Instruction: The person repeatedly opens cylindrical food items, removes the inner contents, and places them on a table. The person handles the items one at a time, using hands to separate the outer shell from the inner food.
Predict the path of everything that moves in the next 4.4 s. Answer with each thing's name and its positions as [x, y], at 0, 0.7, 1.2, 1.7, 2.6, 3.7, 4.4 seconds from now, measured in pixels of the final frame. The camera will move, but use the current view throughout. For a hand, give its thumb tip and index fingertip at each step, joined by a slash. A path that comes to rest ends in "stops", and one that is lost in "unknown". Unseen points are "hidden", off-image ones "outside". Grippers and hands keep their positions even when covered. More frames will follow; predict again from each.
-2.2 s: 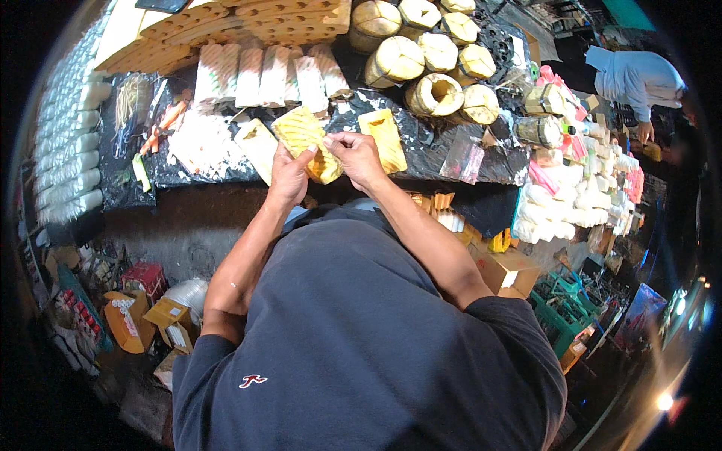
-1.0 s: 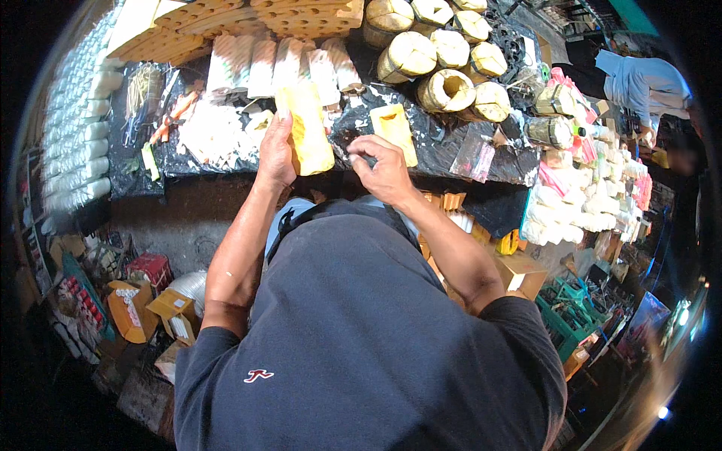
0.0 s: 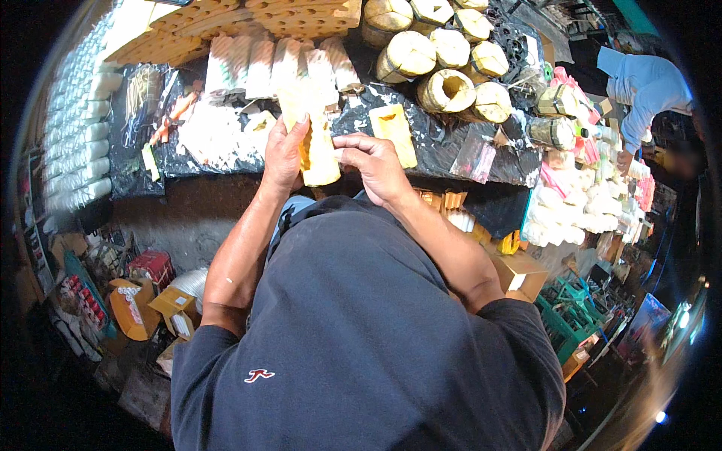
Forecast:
yellow ridged mold piece: [310, 135] [315, 146] [317, 151] [322, 160] [322, 153] [317, 150] [312, 143]
metal scraper with pink grip: [473, 157] [473, 157] [473, 157] [473, 157] [386, 178] [376, 169] [376, 179]
left hand: [303, 114]/[310, 107] [310, 128]/[317, 124] [310, 135]/[322, 135] [325, 149]/[324, 144] [322, 140]/[326, 134] [318, 138]/[316, 124] [325, 142]/[307, 120]
right hand: [337, 152]/[331, 143] [333, 151]/[340, 161] [343, 145]/[342, 154] [356, 160]/[354, 163] [377, 167]/[401, 159] [360, 156]/[386, 149] [360, 154]/[364, 153]

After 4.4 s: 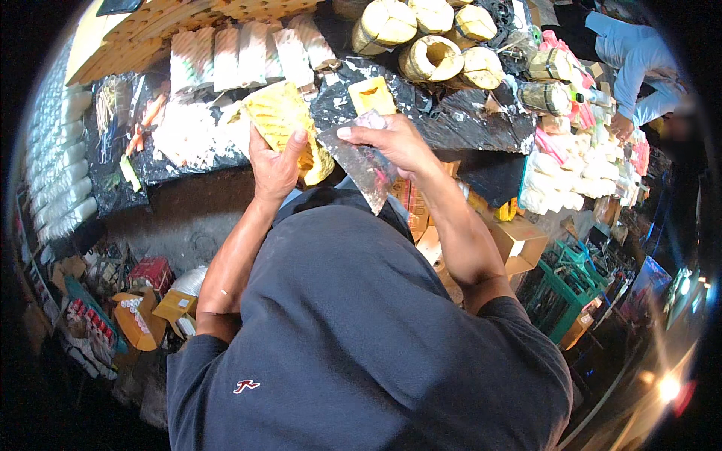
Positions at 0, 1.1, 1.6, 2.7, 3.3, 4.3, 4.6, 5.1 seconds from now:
yellow ridged mold piece: [288, 130] [257, 139] [248, 144] [256, 153] [254, 151] [274, 140] [253, 138] [270, 141]
metal scraper with pink grip: [361, 160] [318, 156] [304, 164] [328, 145] [331, 147] [341, 131] [333, 143] [315, 120]
left hand: [302, 128]/[280, 106] [279, 144]/[268, 116] [261, 146]/[253, 120] [243, 149]/[262, 121] [244, 138]/[257, 122] [244, 121]/[275, 101] [222, 110]/[257, 99] [230, 113]/[276, 104]
right hand: [341, 135]/[346, 133] [348, 188]/[338, 152] [337, 192]/[326, 160] [308, 139]/[341, 120] [306, 138]/[338, 126] [330, 124]/[356, 107] [327, 142]/[344, 112] [309, 114]/[341, 84]

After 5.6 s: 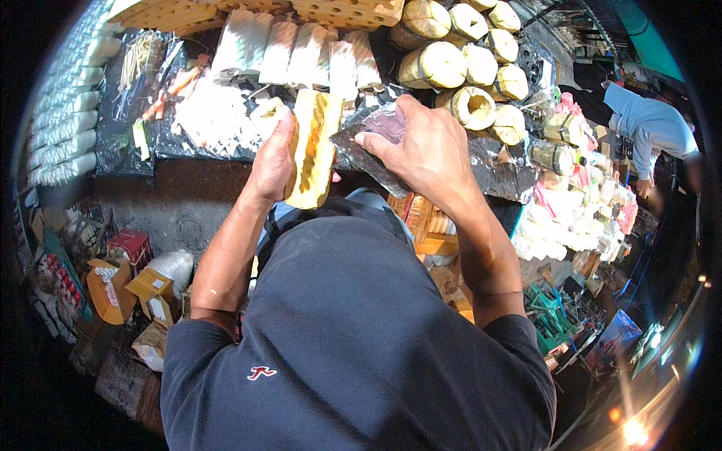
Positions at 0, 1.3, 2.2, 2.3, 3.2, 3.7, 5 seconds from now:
yellow ridged mold piece: [312, 149] [317, 177] [322, 160] [329, 161] [289, 170] [224, 177] [262, 148]
yellow ridged mold piece: [267, 117] [267, 117] [267, 117] [267, 117] [267, 117] [267, 131] [313, 102]
metal scraper with pink grip: [371, 145] [332, 146] [461, 173] stops
left hand: [282, 109]/[326, 114] [331, 164]/[326, 140] [300, 160]/[321, 155] [307, 159]/[324, 156] [280, 166]/[296, 151] [213, 174]/[236, 165] [267, 167]/[286, 125]
right hand: [361, 137]/[397, 120] [346, 147]/[343, 137] [377, 169]/[377, 156] [357, 167]/[354, 155] [306, 138]/[290, 146] [286, 144]/[301, 127] [347, 101]/[336, 89]

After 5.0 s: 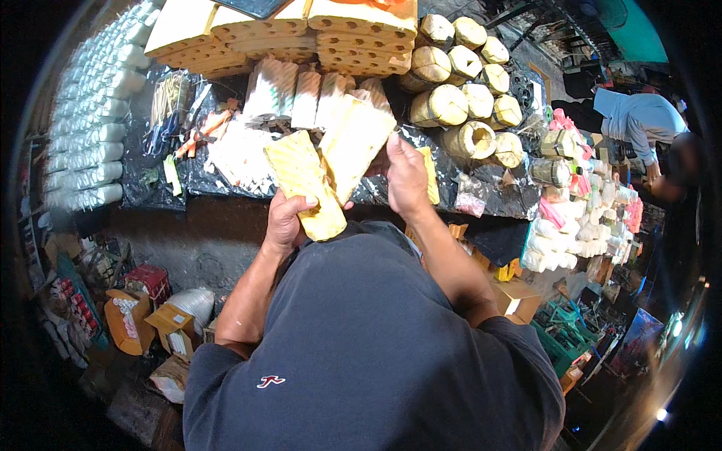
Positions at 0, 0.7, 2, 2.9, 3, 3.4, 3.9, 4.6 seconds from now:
yellow ridged mold piece: [305, 185] [316, 170] [320, 173] [320, 184] [318, 183] [319, 181] [307, 182] [297, 170]
yellow ridged mold piece: [355, 147] [399, 153] [350, 163] [349, 177] [347, 177] [348, 176] [340, 176] [312, 168]
yellow ridged mold piece: [429, 175] [429, 175] [429, 175] [419, 178] [416, 178] [422, 165] [464, 187] [426, 181]
left hand: [312, 201]/[323, 165] [287, 160]/[325, 152] [322, 161]/[348, 152] [297, 157]/[341, 150] [297, 156]/[341, 150] [294, 154]/[339, 149] [282, 153]/[329, 147] [310, 172]/[288, 157]
right hand: [376, 145]/[365, 134] [415, 136]/[384, 135] [329, 209]/[371, 145] [425, 190]/[441, 183] [421, 199]/[437, 194] [431, 176]/[438, 164] [481, 194]/[465, 151] [407, 184]/[416, 172]

